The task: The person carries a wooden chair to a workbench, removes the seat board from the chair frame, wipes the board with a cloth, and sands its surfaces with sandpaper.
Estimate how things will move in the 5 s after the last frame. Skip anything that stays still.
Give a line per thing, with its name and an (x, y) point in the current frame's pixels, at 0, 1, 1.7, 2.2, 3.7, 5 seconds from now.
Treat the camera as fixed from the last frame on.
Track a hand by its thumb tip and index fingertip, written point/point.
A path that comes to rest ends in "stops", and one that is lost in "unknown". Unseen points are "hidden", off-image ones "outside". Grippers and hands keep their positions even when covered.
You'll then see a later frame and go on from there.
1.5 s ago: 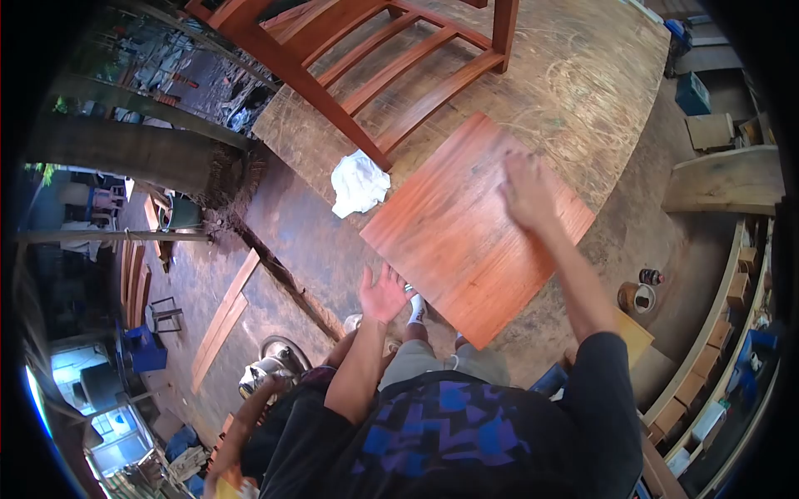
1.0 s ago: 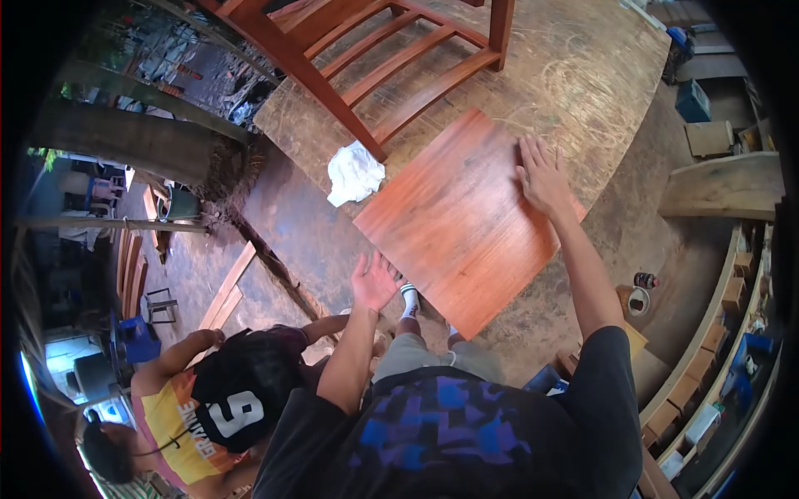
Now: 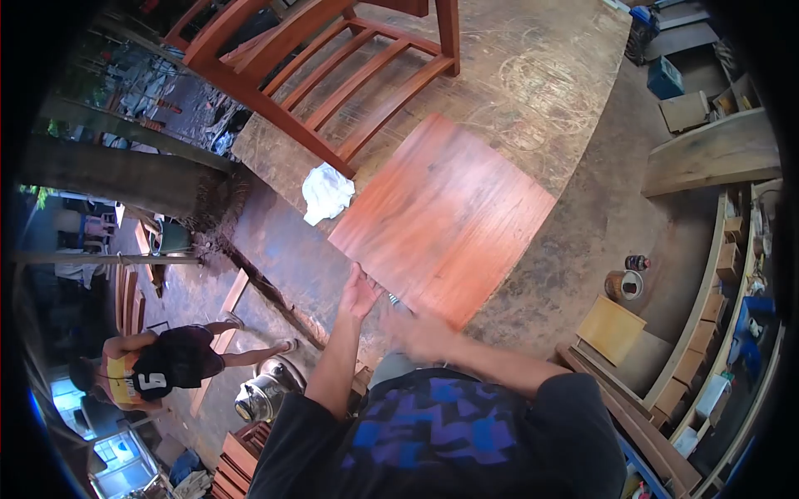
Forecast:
dark sandpaper piece: hidden (528, 186) (526, 203) hidden hidden hidden
right hand: (401, 343)/(385, 320) (531, 193)/(532, 166) (530, 206)/(536, 179) (437, 375)/(424, 354) (451, 299)/(445, 272) (472, 174)/(479, 146)

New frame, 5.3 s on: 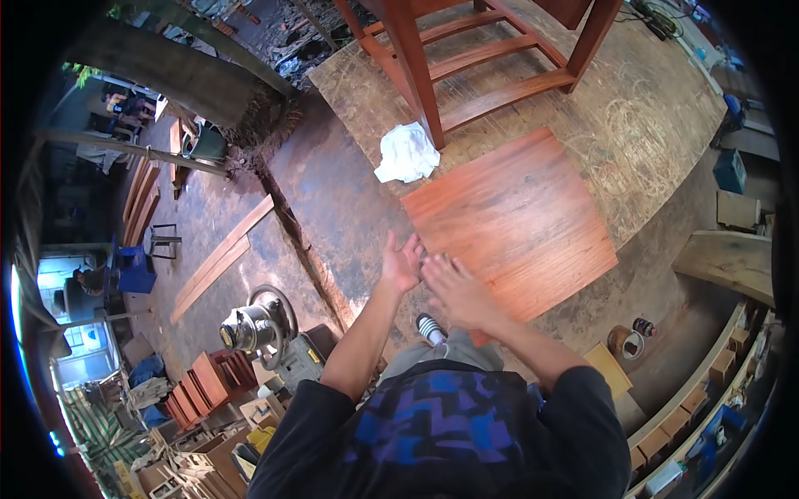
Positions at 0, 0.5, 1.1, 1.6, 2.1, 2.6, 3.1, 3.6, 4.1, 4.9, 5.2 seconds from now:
dark sandpaper piece: hidden hidden hidden hidden (389, 232) (468, 221) (537, 214) (589, 209) (596, 225) (606, 249) (516, 296)
left hand: (391, 229)/(427, 228) (382, 228)/(427, 227) (380, 230)/(427, 226) (380, 229)/(428, 228) (376, 230)/(423, 222) (378, 231)/(421, 233) (381, 230)/(426, 230) (406, 225)/(427, 229) stops
right hand: (435, 297)/(429, 269) (457, 206)/(464, 180) (527, 150)/(535, 130) (536, 132)/(545, 108) (417, 243)/(403, 218) (446, 261)/(442, 237) (546, 217)/(556, 192) (597, 217)/(612, 194) (503, 309)/(503, 278) (614, 267)/(626, 248) (515, 330)/(526, 307)

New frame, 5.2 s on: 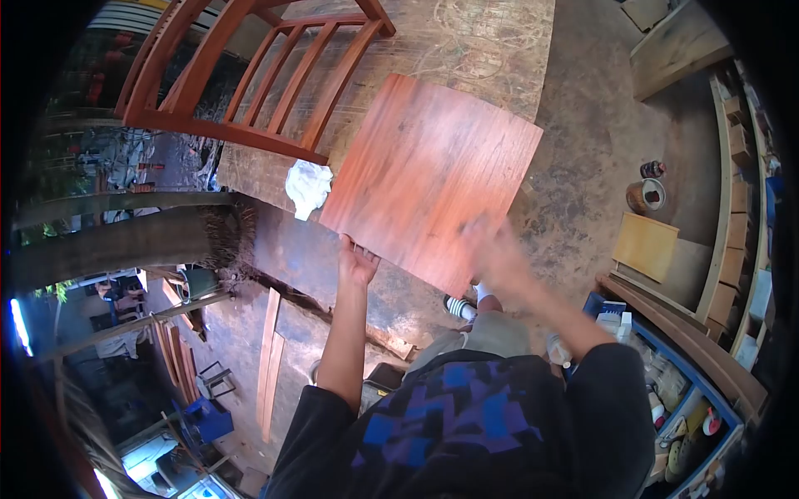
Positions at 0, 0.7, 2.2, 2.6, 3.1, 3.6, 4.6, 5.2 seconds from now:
reddish wooden seat board: (432, 181) (430, 181) (347, 189) (404, 179) (425, 182) (411, 194) (421, 184) (411, 187)
white wiping cloth: (308, 187) (308, 187) (396, 263) (456, 261) (503, 155) (503, 137) (421, 122) (399, 102)
dark sandpaper piece: (472, 228) hidden (465, 41) stops
left hand: (340, 234)/(358, 228) (343, 231)/(363, 224) (357, 267)/(362, 253) (395, 229)/(387, 177) (400, 230)/(394, 175) (380, 277)/(364, 262) (420, 269)/(414, 266) (431, 268)/(411, 265)
right hand: (477, 260)/(467, 231) (439, 315)/(424, 296) (402, 278)/(406, 251) (440, 274)/(449, 250) (486, 159)/(488, 132) (482, 138)/(487, 113) (404, 127)/(399, 101) (376, 107)/(375, 84)

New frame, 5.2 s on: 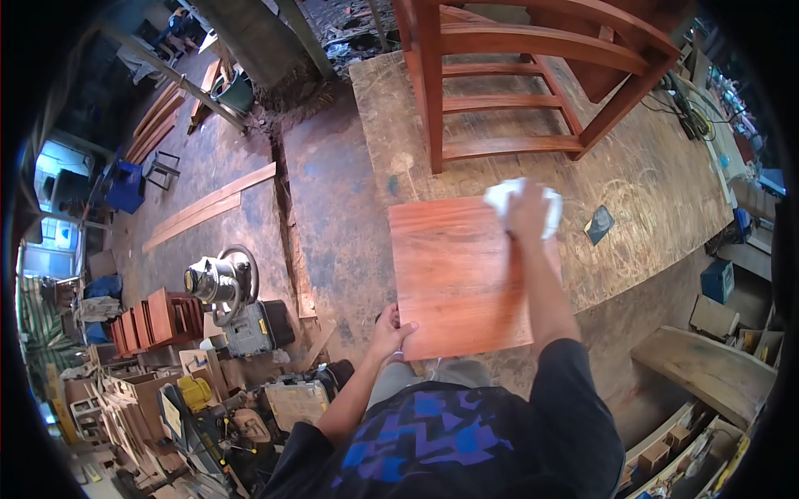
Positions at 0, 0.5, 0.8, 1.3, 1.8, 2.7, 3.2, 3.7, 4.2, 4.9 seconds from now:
reddish wooden seat board: (471, 274) (483, 273) (472, 278) (480, 281) (490, 293) (529, 305) (545, 336) (603, 287) (532, 331) (644, 361)
white wiping cloth: (523, 206) (419, 216) (535, 230) (536, 304) (592, 263) (584, 284) stops
left hand: (416, 324)/(406, 305) (416, 326)/(406, 305) (407, 317)/(405, 308) (389, 303)/(405, 304) (408, 307)/(412, 301) (487, 356)/(494, 321) (488, 357)/(502, 321) (502, 291)/(518, 212) (554, 359)/(570, 314) (586, 371)/(574, 299)
right hand: (511, 194)/(529, 180) (400, 222)/(401, 203) (531, 224)/(546, 207) (531, 310)/(544, 290) (613, 274)/(617, 263) (536, 365)/(563, 346) (488, 411)/(539, 395) (647, 374)/(670, 369) (590, 403)/(624, 383) (602, 238)/(610, 233)

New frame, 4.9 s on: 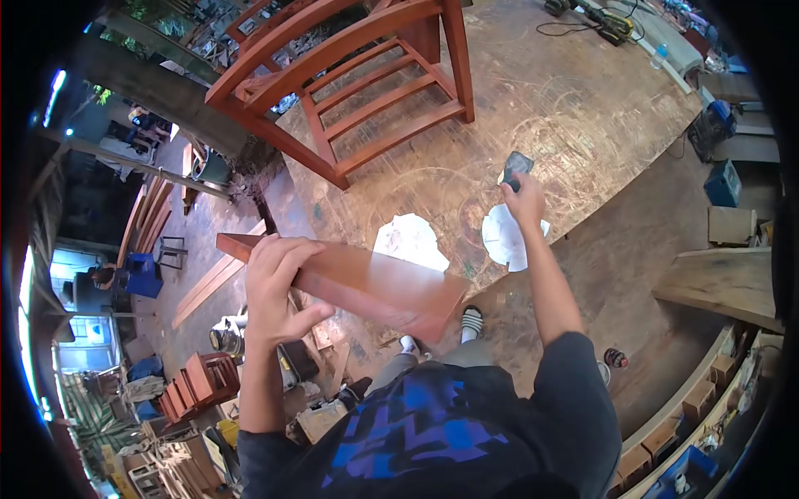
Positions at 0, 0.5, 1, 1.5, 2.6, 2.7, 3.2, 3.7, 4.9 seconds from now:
reddish wooden seat board: (362, 284) (375, 278) (394, 281) (392, 289) (383, 297) (378, 299) (378, 303) (381, 301) (386, 296)
dark sandpaper piece: (516, 170) (510, 166) (510, 297) (464, 301) hidden hidden hidden (458, 315) (468, 288)
left hand: (341, 308)/(316, 250) (326, 295)/(312, 223) (333, 284)/(319, 210) (336, 276)/(324, 213) (336, 270)/(321, 224) (338, 276)/(322, 230) (334, 281)/(321, 233) stops
right hand: (505, 183)/(516, 175) (512, 175)/(520, 173) (509, 308)/(515, 296) (454, 316)/(477, 288) (455, 314)/(474, 286) (453, 317)/(472, 286) (463, 323)/(477, 294) (450, 320)/(476, 293) (449, 319)/(477, 290)

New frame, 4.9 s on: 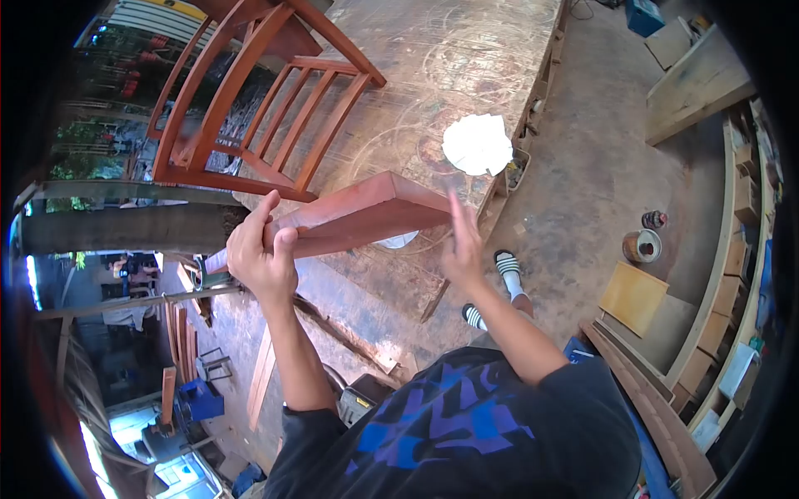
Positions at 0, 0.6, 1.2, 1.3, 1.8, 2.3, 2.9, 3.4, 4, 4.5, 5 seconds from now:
reddish wooden seat board: (356, 220) (353, 215) (329, 210) (330, 208) (330, 207) (317, 230) (277, 254) (270, 269) (271, 264) (278, 265) (314, 295)
white wiping cloth: (477, 145) (477, 145) (475, 140) (476, 142) (460, 191) (455, 143) (496, 148) (480, 237) (484, 304) (357, 257) (418, 233)
dark sandpaper piece: (449, 193) (465, 113) (428, 168) stops
left hand: (294, 223)/(273, 197) (295, 224)/(269, 199) (297, 216)/(267, 194) (295, 210)/(268, 191) (286, 195)/(266, 182) (290, 193)/(264, 183) (276, 224)/(237, 202) (267, 256)/(256, 227) (259, 234)/(247, 208) (237, 238)/(240, 233) (229, 259)/(251, 270)
right hand: (454, 237)/(456, 187) (457, 137)/(452, 68) (472, 150)/(473, 142) (476, 146)/(479, 144) (457, 202)/(456, 186) (444, 179)/(438, 158) (495, 134)/(484, 124) (490, 240)/(489, 212) (494, 312)/(500, 291) (354, 258)/(355, 255) (415, 229)/(411, 232)

